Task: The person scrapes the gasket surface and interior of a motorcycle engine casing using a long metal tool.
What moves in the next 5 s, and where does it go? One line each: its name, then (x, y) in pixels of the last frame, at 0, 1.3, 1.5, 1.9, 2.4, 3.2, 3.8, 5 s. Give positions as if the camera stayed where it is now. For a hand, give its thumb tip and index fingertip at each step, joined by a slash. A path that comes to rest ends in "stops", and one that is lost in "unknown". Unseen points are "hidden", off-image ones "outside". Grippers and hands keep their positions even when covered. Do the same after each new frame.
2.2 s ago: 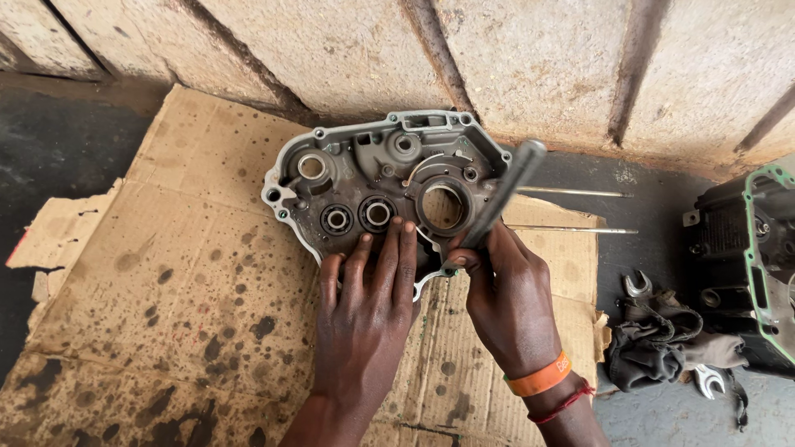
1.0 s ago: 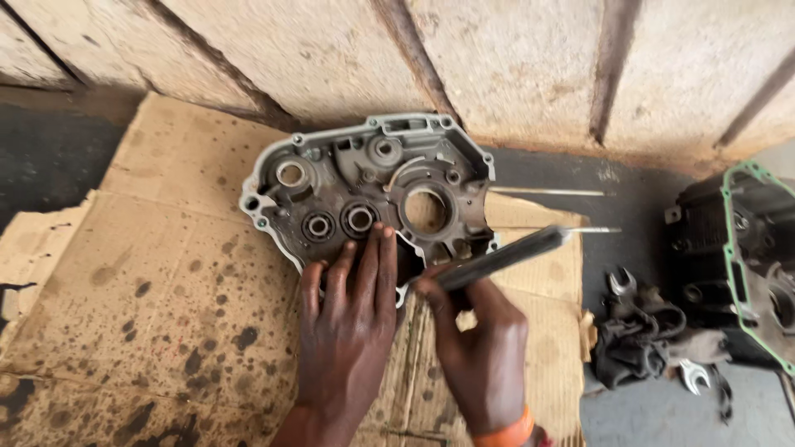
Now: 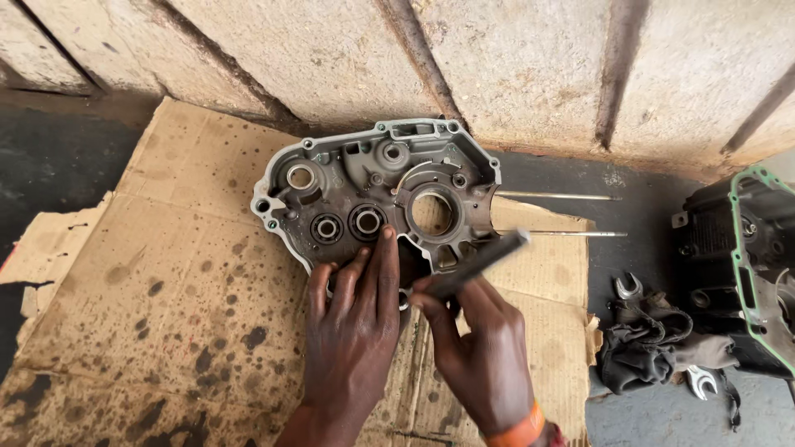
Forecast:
long flat metal scraping tool: (472, 264) (537, 267) (514, 274) (540, 252) (541, 258) (511, 268) (495, 254) (496, 273)
left hand: (396, 298)/(378, 228) (403, 299)/(407, 240) stops
right hand: (422, 289)/(428, 275) (463, 278)/(462, 263) (456, 282)/(452, 267) (466, 273)/(467, 257) (456, 274)/(460, 258) (443, 276)/(443, 263) (446, 271)/(445, 271) (449, 279)/(443, 273)

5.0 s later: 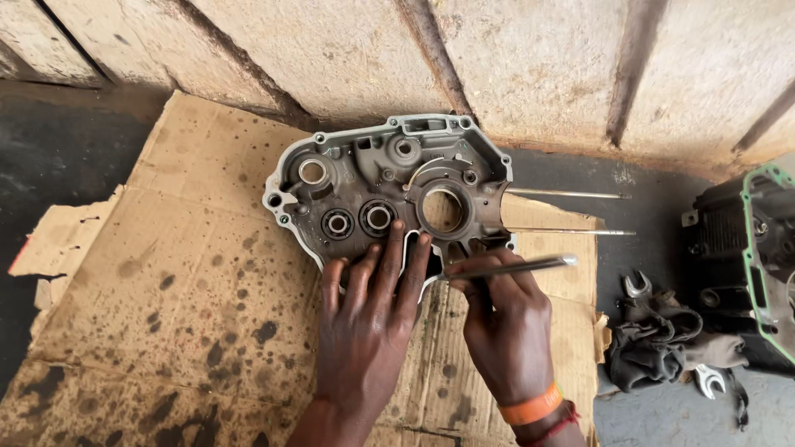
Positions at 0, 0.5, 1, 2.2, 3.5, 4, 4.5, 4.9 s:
long flat metal scraping tool: (511, 268) (526, 255) (506, 255) (542, 267) (567, 254) (580, 236) (534, 188) (518, 204)
right hand: (463, 273)/(457, 267) (474, 272)/(468, 259) (472, 284)/(467, 272) (466, 271)/(471, 258) (470, 266)/(482, 252) (492, 266)/(501, 261) (488, 242)/(499, 254) (465, 250)/(468, 248)

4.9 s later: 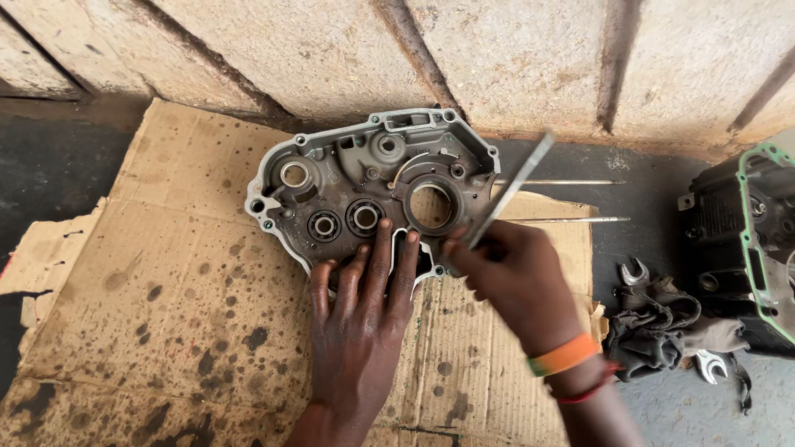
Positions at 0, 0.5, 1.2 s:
long flat metal scraping tool: (504, 199) (550, 229) (517, 256)
left hand: (413, 299)/(404, 238) (405, 298)/(405, 238) (400, 295)/(385, 231)
right hand: (453, 248)/(457, 245) (461, 264)/(465, 250) (440, 284)/(447, 264)

